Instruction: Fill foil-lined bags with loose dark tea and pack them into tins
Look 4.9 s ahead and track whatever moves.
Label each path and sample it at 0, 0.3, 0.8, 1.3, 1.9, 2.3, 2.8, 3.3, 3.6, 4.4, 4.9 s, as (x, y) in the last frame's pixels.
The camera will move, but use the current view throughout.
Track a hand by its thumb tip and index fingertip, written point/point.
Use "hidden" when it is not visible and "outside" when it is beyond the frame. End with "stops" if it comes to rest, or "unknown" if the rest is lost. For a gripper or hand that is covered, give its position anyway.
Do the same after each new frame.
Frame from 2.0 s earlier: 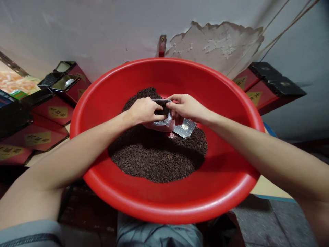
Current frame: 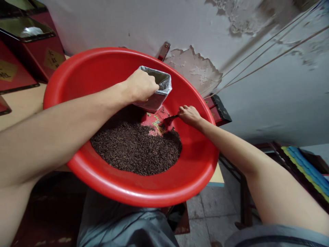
red tea tin with plastic liner: (155, 89) (155, 87) (151, 87) (152, 87) (154, 82) (154, 79) (155, 81) (155, 80) (157, 73) (156, 76) (159, 80)
square metal tin lid: (169, 121) (168, 128) (175, 137) (175, 143) (147, 129) (130, 113) (169, 135) (148, 130) (134, 104) (144, 132) (171, 131)
pile of loose dark tea: (134, 143) (134, 143) (132, 145) (132, 147) (127, 142) (129, 143) (128, 141) (126, 143) stops
left hand: (150, 98)/(152, 94) (150, 97)/(152, 93) (144, 91)/(145, 86) (145, 91)/(149, 85) (147, 87)/(148, 83) (146, 85)/(148, 80) (147, 86)/(147, 81) (148, 85)/(151, 80) (146, 81)/(150, 77) (149, 85)/(150, 79) (150, 85)/(157, 78)
right hand: (179, 114)/(180, 116) (176, 125)/(175, 124) (179, 136)/(176, 137) (175, 146)/(169, 143) (146, 132)/(146, 127) (145, 118)/(137, 117) (173, 133)/(173, 132) (145, 130)/(144, 125) (133, 109)/(127, 106) (150, 127)/(150, 127) (173, 132)/(175, 129)

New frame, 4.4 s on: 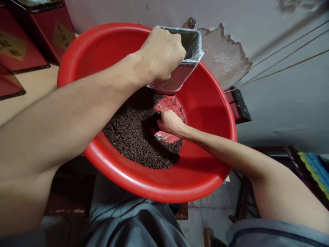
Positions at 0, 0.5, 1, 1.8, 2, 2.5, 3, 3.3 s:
red tea tin with plastic liner: (177, 60) (180, 65) (178, 69) (183, 63) (187, 60) (191, 50) (187, 66) (188, 67)
square metal tin lid: (153, 123) (180, 125) (178, 144) (168, 145) (164, 119) (171, 104) (171, 136) (167, 146)
pile of loose dark tea: (136, 133) (136, 132) (133, 129) (134, 130) (134, 126) (133, 129) stops
left hand: (168, 71)/(170, 63) (169, 71)/(177, 63) (177, 70)/(165, 63) (171, 72)/(174, 63) (172, 66)/(176, 59) (174, 62)/(184, 57) (174, 76)/(178, 70) (171, 77)/(177, 69)
right hand: (161, 119)/(161, 119) (184, 126)/(186, 123) (183, 147)/(179, 142) (169, 148)/(167, 144) (161, 123)/(161, 119) (180, 110)/(174, 102) (179, 133)/(181, 132) (169, 147)/(170, 146)

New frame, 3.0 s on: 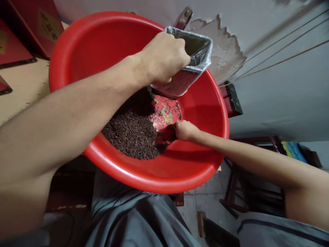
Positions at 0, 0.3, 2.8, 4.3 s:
red tea tin with plastic liner: (184, 62) (185, 62) (179, 59) (132, 118)
square metal tin lid: (168, 132) (165, 141) hidden (203, 96)
large red plastic basin: (141, 103) (141, 103) (141, 103) (143, 110)
pile of loose dark tea: (131, 128) (132, 126) hidden (203, 132)
left hand: (171, 72)/(174, 66) (168, 73)/(174, 64) (180, 50)/(176, 39) (192, 165)/(189, 152)
right hand: (176, 128)/(177, 127) (166, 142)/(167, 141) unknown

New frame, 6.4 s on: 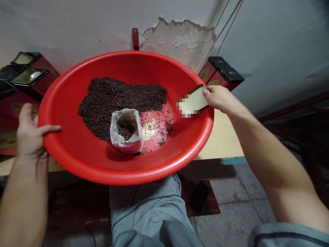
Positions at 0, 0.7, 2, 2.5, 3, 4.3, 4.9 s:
red tea tin with plastic liner: (127, 130) (127, 130) (127, 130) (127, 130) (127, 130) (141, 111) (137, 123)
square metal tin lid: (194, 101) (197, 116) (170, 112) (167, 120) (163, 129) stops
large red plastic basin: (127, 117) (125, 117) hidden (142, 117) stops
left hand: (63, 121)/(31, 104) (74, 100)/(50, 83) unknown
right hand: (203, 91)/(201, 97) (208, 107)/(207, 115) (173, 107)/(177, 107) unknown

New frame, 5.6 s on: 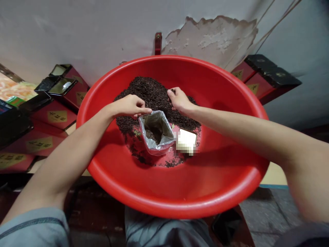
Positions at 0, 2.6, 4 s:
left hand: (152, 113)/(139, 116) (133, 119)/(125, 111) (157, 136)/(163, 134)
right hand: (167, 90)/(166, 92) (173, 109)/(172, 107) (184, 126)/(184, 109)

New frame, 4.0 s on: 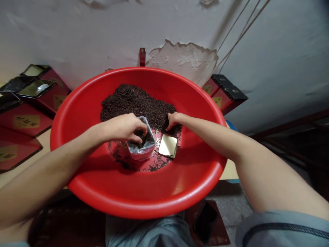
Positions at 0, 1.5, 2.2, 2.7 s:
left hand: (140, 141)/(146, 138) (116, 125)/(115, 121) (144, 125)/(148, 120) (120, 139)/(114, 129)
right hand: (167, 132)/(167, 116) (140, 127)/(130, 131) (169, 126)/(172, 114) (172, 121)/(170, 119)

